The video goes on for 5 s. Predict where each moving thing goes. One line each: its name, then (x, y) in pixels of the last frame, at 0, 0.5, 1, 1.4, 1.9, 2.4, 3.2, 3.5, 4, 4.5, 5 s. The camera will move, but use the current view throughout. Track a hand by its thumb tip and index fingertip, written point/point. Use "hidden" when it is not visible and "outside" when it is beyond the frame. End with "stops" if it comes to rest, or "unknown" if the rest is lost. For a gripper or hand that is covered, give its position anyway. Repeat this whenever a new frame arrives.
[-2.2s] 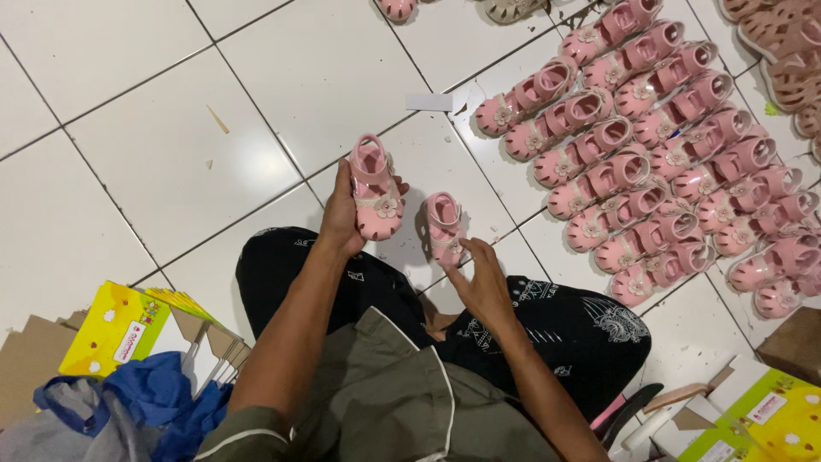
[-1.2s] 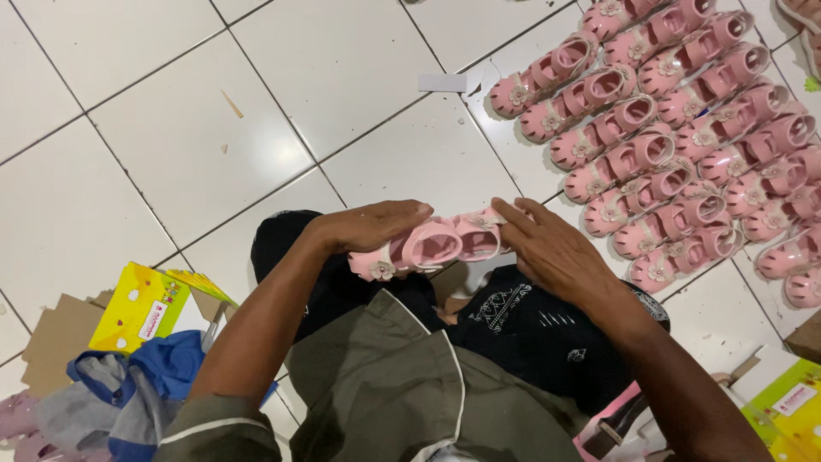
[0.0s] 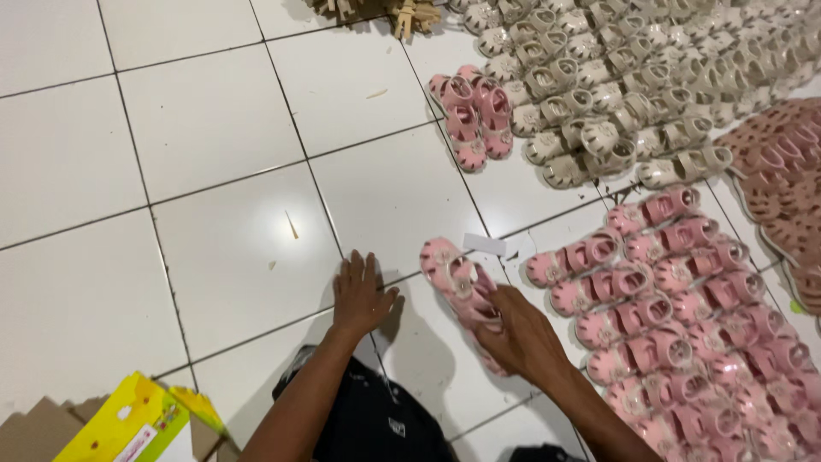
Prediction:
pink toddler sandal with flower: (446, 269) (425, 92) (427, 112) (427, 112) (427, 112) (427, 112) (427, 112) (427, 112) (427, 112) (427, 112) hidden
pink toddler sandal with flower: (481, 321) (433, 136) (436, 153) stops
pink toddler sandal with flower: outside outside outside outside outside outside outside (401, 453) outside stops
pink toddler sandal with flower: outside outside outside outside outside outside (541, 442) (457, 434) (454, 446) outside (510, 444)
left hand: (401, 281)/(370, 250) (397, 245)/(363, 214) (384, 267)/(347, 237) (390, 262)/(361, 239) (407, 349)/(393, 328) (570, 440)/(559, 407) (464, 409)/(483, 437) (365, 384)/(405, 385) (441, 439)/(438, 390) outside outside
right hand: (477, 326)/(481, 290) (422, 147)/(436, 104) (413, 174)/(434, 136) (420, 287)/(435, 248) outside/(567, 439) outside outside/(575, 436) (454, 458)/(466, 404) outside outside outside/(556, 458)

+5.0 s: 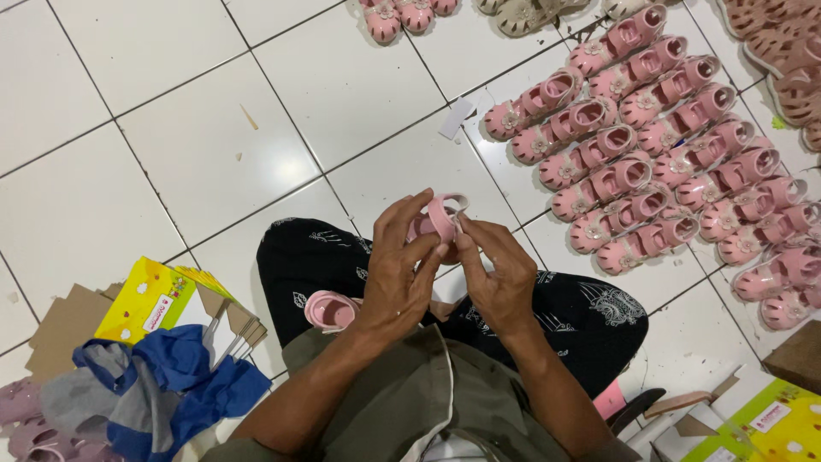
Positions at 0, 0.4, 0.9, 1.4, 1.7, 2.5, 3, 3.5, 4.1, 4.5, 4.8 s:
pink toddler sandal with flower: (439, 227) (454, 247) (453, 267) (425, 267) (420, 288) (439, 293) (443, 299) (443, 312) (447, 293) (438, 281) (437, 303)
left hand: (444, 247)/(446, 236) (428, 240)/(438, 246) (419, 243)/(424, 232) (394, 232)/(422, 228) (390, 229)/(448, 244) (421, 256)/(431, 247) (433, 260)/(438, 259) (441, 261)/(435, 262) (446, 257)/(433, 257) (442, 263)/(418, 249) (431, 253)/(432, 270)
right hand: (462, 236)/(466, 217) (524, 229)/(513, 230) (475, 296)/(469, 259) (495, 261)/(496, 248) (490, 278)/(502, 259) (487, 290)/(471, 280) (475, 294)/(480, 264) (476, 299)/(470, 280) (472, 291)/(486, 266) (470, 274)/(488, 257) (474, 285)/(468, 264)

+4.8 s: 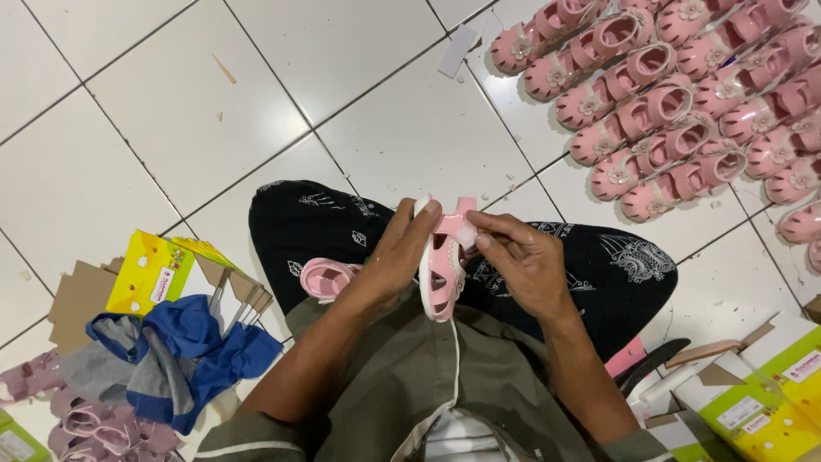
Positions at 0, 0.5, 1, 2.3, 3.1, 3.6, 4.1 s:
pink toddler sandal with flower: (444, 259) (445, 267) (448, 267) (408, 250) (409, 255) (423, 236) (436, 218)
left hand: (433, 207)/(436, 225) (431, 207)/(450, 225) (434, 217)/(416, 216) (374, 194)/(423, 209) (375, 198)/(426, 209) (393, 185)/(424, 193) (425, 180)/(423, 172)
right hand: (482, 240)/(475, 216) (476, 253)/(481, 222) (488, 242)/(484, 227) (514, 252)/(510, 237) (520, 244)/(511, 236) (509, 247)/(508, 215) (485, 223)/(490, 207)

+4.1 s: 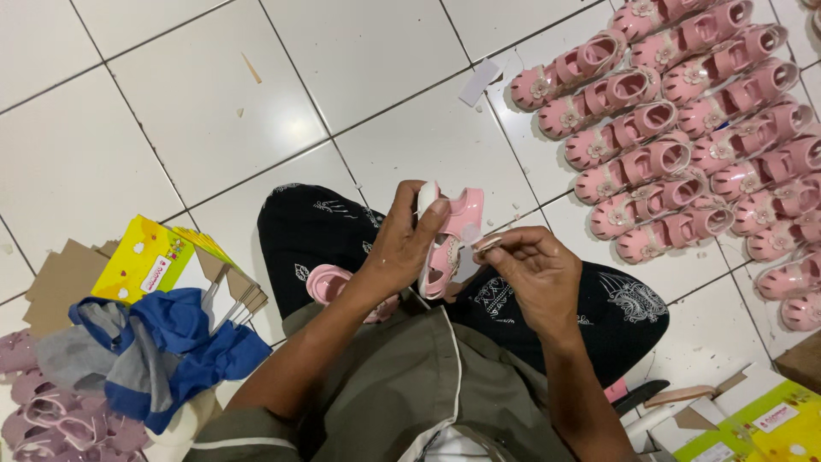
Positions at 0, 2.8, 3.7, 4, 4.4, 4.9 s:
pink toddler sandal with flower: (333, 287) (422, 234) (451, 241) (444, 240) (433, 228) (448, 253)
pink toddler sandal with flower: (445, 241) (441, 165) stops
left hand: (442, 204)/(438, 196) (358, 368)/(405, 386) (464, 225)/(442, 196) (455, 201)/(439, 195) (421, 173)/(436, 177) (453, 214)/(445, 206)
right hand: (493, 252)/(498, 237) (425, 276)/(433, 252) (472, 252)/(477, 235) (478, 250)/(477, 239) (472, 263)/(476, 254) (489, 235)/(468, 238)

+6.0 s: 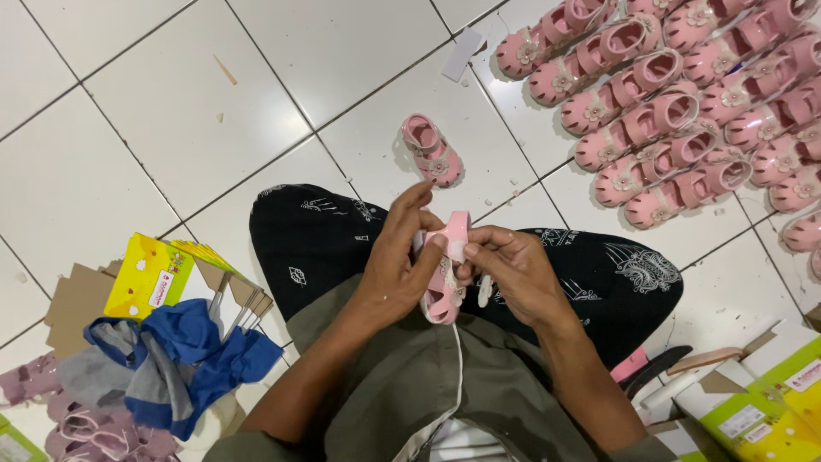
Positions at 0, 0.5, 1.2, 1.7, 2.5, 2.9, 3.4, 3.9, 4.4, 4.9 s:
pink toddler sandal with flower: (444, 269) (462, 264) (461, 250) (457, 261) (457, 292) (462, 289) (459, 267) (425, 269) (426, 244) (451, 233)
left hand: (444, 240)/(439, 220) (442, 242)/(446, 249) (443, 255)/(452, 258) (437, 246)/(442, 252) (444, 249)/(454, 264) (446, 249)/(454, 265) (437, 232)/(442, 242) (392, 225)/(411, 224) (467, 264)/(468, 273) (464, 270)/(462, 273)
right hand: (469, 248)/(457, 247) (470, 249)/(475, 229) (456, 253)/(469, 230) (472, 254)/(475, 224) (480, 273)/(474, 249) (482, 275)/(480, 248) (504, 260)/(500, 240) (520, 250)/(513, 241) (494, 253)/(485, 251) (485, 264)/(483, 250)

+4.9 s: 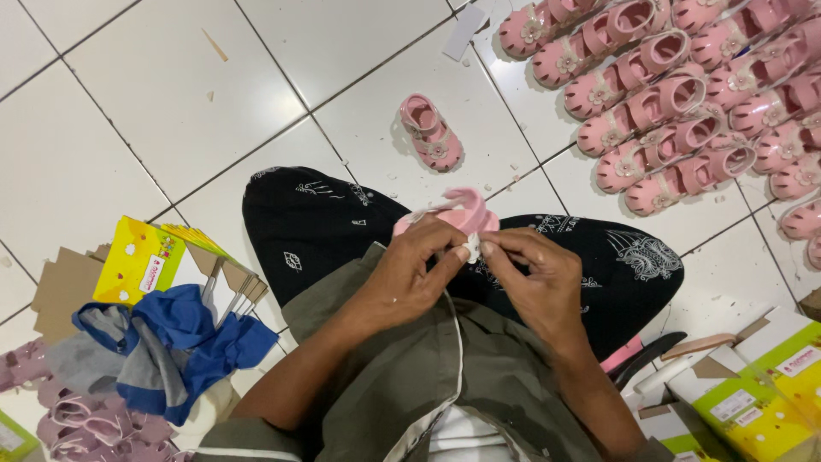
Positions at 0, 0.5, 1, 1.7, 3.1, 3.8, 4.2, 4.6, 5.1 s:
pink toddler sandal with flower: (452, 216) (451, 212) (430, 224) (470, 227) (483, 216) (396, 214) (398, 218) (404, 243) (397, 177)
pink toddler sandal with flower: (431, 132) (431, 132) (431, 132) (431, 132) (431, 132) (426, 117) (488, 170) (473, 222) (446, 187)
left hand: (465, 253)/(462, 256) (468, 255)/(463, 258) (403, 215)/(414, 200) (448, 184)/(489, 190) (460, 206)/(462, 171) (358, 174)/(412, 178) (387, 148)/(427, 167) (433, 178)/(449, 198) (386, 103)/(422, 134)
right hand: (486, 248)/(484, 233) (485, 253)/(479, 239) (488, 261)/(479, 250) (541, 286)/(568, 261) (490, 229)/(494, 221) (413, 150)/(446, 99) (521, 203)/(507, 139) (508, 243)/(482, 178) (460, 222)/(458, 185)

